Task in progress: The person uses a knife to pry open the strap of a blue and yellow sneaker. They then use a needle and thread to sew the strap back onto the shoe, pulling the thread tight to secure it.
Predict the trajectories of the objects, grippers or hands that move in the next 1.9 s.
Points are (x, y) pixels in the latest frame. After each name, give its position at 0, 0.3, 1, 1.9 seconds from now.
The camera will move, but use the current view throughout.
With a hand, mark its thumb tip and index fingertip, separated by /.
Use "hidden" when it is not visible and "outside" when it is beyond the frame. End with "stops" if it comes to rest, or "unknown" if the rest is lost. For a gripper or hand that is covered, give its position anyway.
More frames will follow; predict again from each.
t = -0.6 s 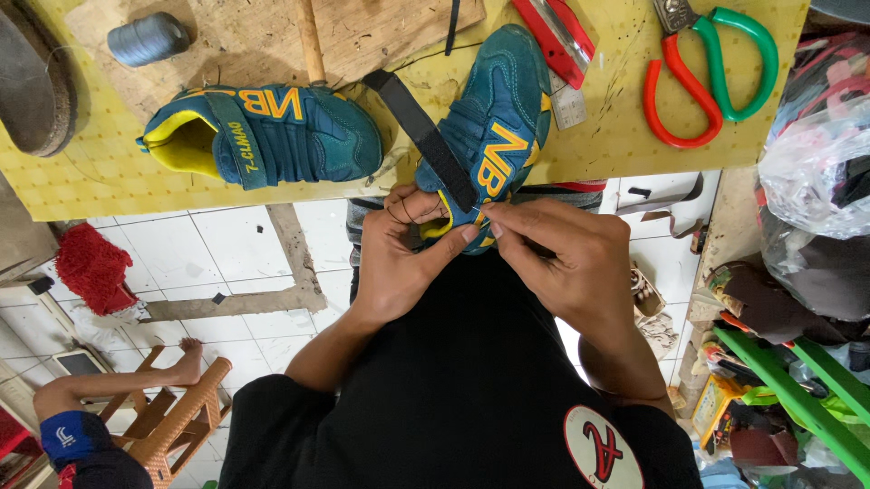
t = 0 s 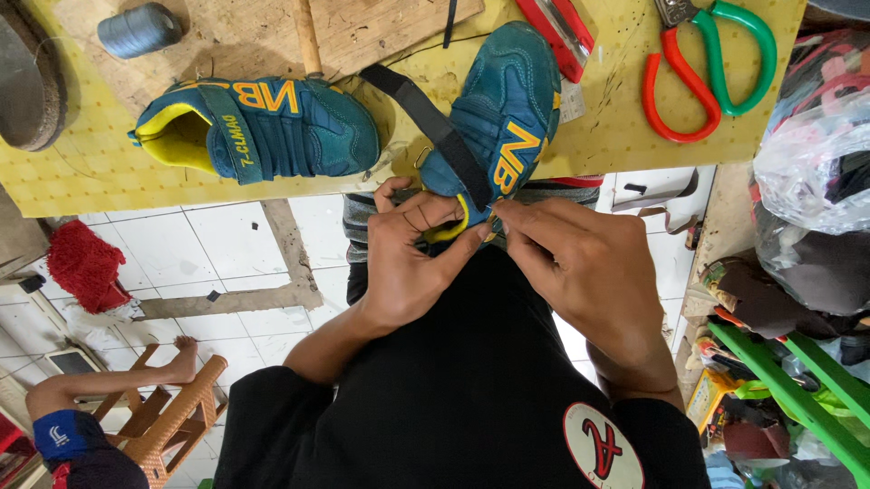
sewing awl needle: (498, 217) (509, 220) (516, 221) (525, 200)
dark sewing thread: (416, 219) (439, 227) (445, 225) (401, 210)
left hand: (486, 226)/(474, 218) (498, 226)/(487, 219) (499, 231)/(492, 218) (458, 229)/(464, 229)
right hand: (503, 215)/(492, 214) (506, 214)/(506, 216) (503, 208)/(510, 218) (526, 202)/(519, 189)

